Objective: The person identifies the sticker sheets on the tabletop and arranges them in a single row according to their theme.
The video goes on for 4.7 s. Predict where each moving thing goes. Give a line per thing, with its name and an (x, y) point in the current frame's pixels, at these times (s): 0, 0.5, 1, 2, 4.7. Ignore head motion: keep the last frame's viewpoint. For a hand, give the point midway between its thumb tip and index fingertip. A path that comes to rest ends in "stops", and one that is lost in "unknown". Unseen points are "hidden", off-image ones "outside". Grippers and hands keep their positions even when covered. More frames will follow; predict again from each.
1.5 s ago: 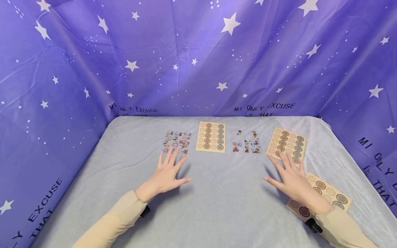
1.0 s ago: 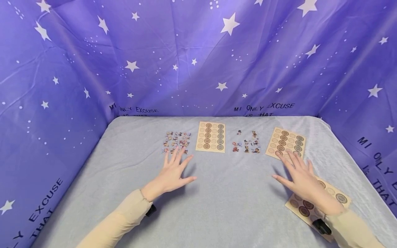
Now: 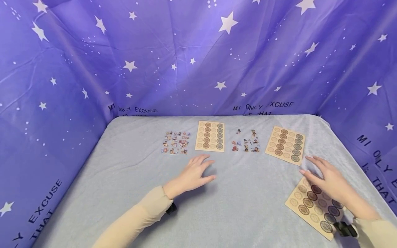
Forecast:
left hand: (218, 169) (235, 171) (252, 178) (280, 190) (293, 197)
right hand: (310, 163) (322, 168) (334, 176) (345, 183) unknown

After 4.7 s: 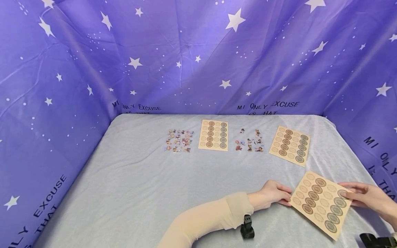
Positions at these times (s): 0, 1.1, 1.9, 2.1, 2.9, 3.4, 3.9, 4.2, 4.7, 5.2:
tan sheet of round stickers: (322, 203) (291, 187) (257, 175) (249, 173) (230, 170) (215, 168) (202, 167) (194, 167) (181, 168) (169, 168)
left hand: (297, 198) (270, 190) (239, 182) (231, 180) (212, 178) (198, 177) (186, 178) (178, 179) (164, 179) (153, 179)

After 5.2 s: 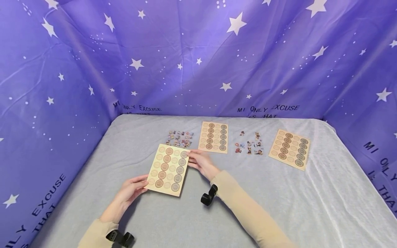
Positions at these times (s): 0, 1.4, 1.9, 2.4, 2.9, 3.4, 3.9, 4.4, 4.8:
tan sheet of round stickers: (168, 169) (145, 171) (139, 172) (137, 173) (137, 174) stops
left hand: (152, 180) (124, 181) (119, 182) (118, 183) (118, 185) (120, 186) (119, 185) (127, 174) (142, 167)
right hand: (189, 153) (167, 158) (162, 158) (160, 158) (160, 159) (160, 159) (160, 159) (167, 158) (183, 154)

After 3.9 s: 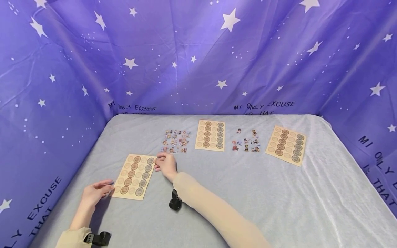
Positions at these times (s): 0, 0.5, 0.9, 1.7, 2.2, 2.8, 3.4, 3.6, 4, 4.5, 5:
left hand: (115, 186) (124, 175) (139, 167) (169, 157) (185, 149) (195, 140) (200, 139) (200, 139) (202, 140) (200, 142) (198, 142)
right hand: (157, 159) (164, 158) (179, 153) (208, 145) (222, 142) (230, 139) (229, 139) (229, 140) (230, 141) stops

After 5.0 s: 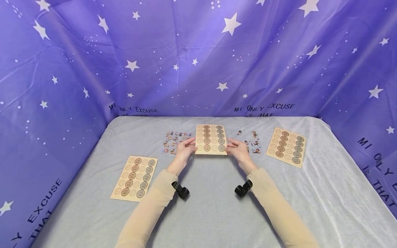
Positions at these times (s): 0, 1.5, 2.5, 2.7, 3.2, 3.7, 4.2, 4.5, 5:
tan sheet of round stickers: (211, 139) (191, 156) (179, 170) (178, 171) (174, 175) (171, 178) stops
left hand: (199, 144) (175, 164) (162, 178) (161, 180) (158, 182) (155, 184) stops
right hand: (229, 145) (212, 164) (198, 178) (197, 179) (193, 183) (190, 185) (188, 185) stops

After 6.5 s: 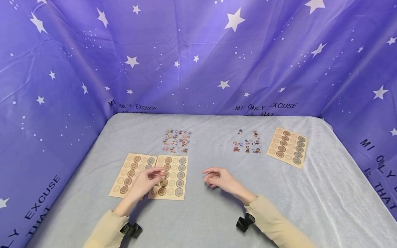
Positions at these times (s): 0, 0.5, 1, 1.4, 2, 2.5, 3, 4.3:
left hand: (166, 175) (182, 171) (199, 167) (210, 164) (235, 162) (250, 161) (260, 155) (272, 152)
right hand: (206, 178) (221, 171) (238, 165) (254, 162) (277, 157) (289, 154) (298, 152) (311, 153)

